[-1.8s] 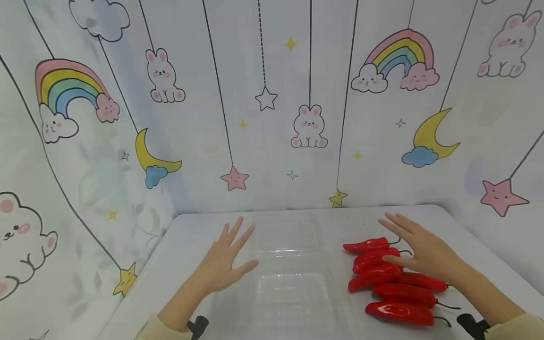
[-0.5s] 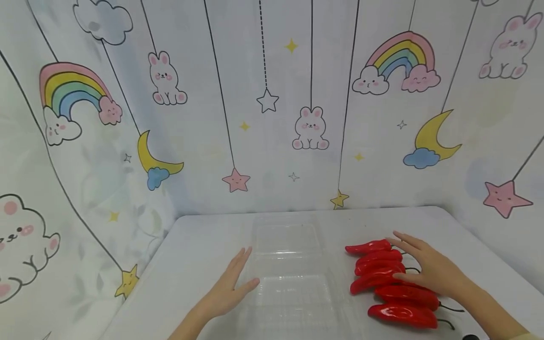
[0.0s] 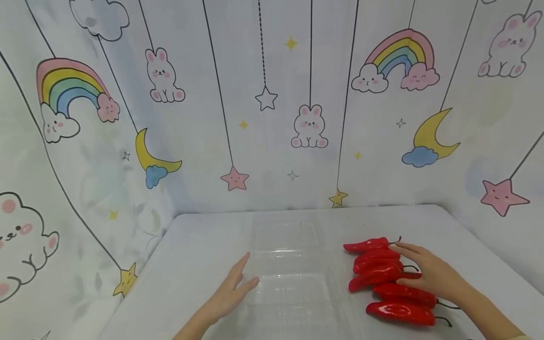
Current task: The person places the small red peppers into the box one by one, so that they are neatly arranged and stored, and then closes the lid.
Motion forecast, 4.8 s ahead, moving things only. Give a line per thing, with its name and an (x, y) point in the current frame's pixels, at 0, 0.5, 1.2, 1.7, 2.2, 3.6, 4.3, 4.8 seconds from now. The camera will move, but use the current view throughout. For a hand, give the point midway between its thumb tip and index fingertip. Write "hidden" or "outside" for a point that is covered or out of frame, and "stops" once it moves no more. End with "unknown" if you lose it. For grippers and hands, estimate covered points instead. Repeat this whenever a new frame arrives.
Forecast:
red pepper: (376, 277) (376, 277) (376, 277) (377, 277) (377, 277) (371, 260) (353, 257) (337, 258)
left hand: (254, 266) (257, 270) (263, 277) unknown
right hand: (398, 269) (402, 274) (406, 278) (409, 280) (409, 280) (406, 264) (387, 264) (371, 263)

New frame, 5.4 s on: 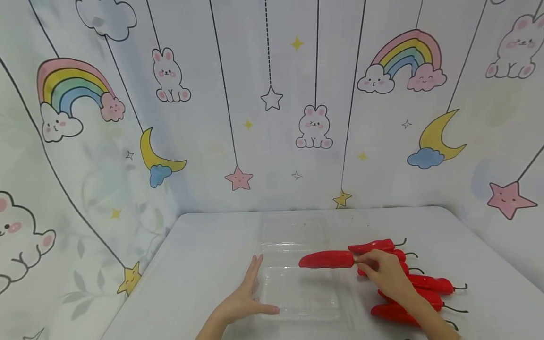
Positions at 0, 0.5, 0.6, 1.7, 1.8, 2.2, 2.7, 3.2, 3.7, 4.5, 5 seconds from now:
red pepper: (328, 260) (316, 262) (314, 262) (297, 264) (297, 264) (291, 265) (288, 267) stops
right hand: (359, 264) (345, 266) (343, 266) (322, 268) (322, 268) (318, 271) (314, 272) (315, 273) (313, 273) (320, 260) (337, 251)

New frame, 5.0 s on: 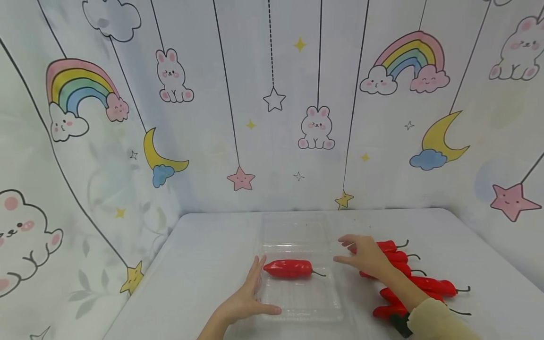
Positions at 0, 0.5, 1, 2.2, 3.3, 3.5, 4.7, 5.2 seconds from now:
red pepper: (382, 246) (382, 246) (382, 246) (382, 246) (370, 248) (369, 248) (366, 239) (361, 235)
right hand: (339, 252) (360, 244) (375, 239) (385, 242) (387, 248) (387, 248) (384, 239) (378, 236)

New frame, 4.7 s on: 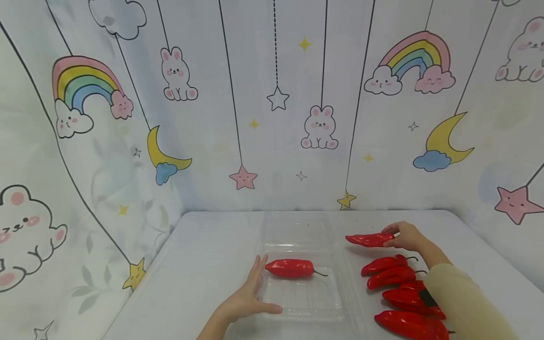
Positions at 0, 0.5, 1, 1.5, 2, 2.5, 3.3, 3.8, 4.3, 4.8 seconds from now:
red pepper: (370, 240) (365, 236) (361, 239) (355, 245) (344, 249) (337, 256) (321, 265) (307, 269) (299, 274) (294, 278)
right hand: (386, 240) (380, 237) (377, 242) (371, 247) (360, 253) (353, 259) (336, 266) (323, 270) (314, 275) (310, 279)

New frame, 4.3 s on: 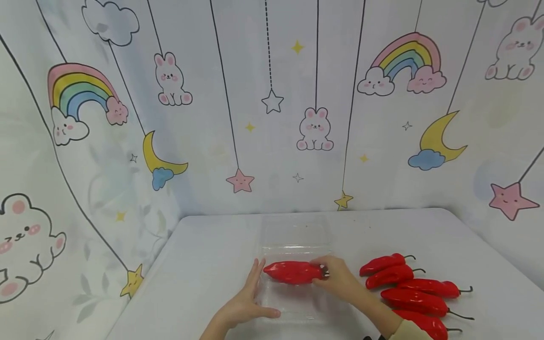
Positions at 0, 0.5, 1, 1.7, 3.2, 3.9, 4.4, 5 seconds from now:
red pepper: (297, 275) (292, 279) (289, 283) (287, 284) stops
right hand: (313, 276) (309, 280) (305, 282) (304, 286) (308, 274) (323, 261) (336, 256) (358, 252)

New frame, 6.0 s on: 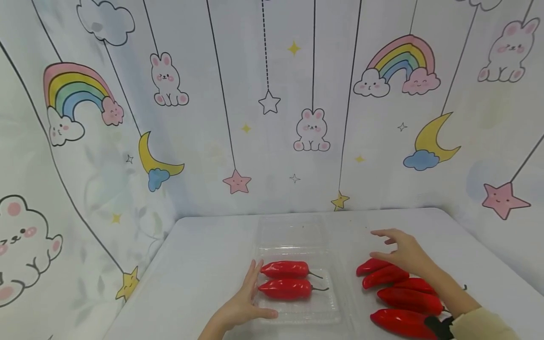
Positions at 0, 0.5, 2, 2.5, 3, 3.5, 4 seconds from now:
right hand: (374, 245) (381, 244) (385, 254) stops

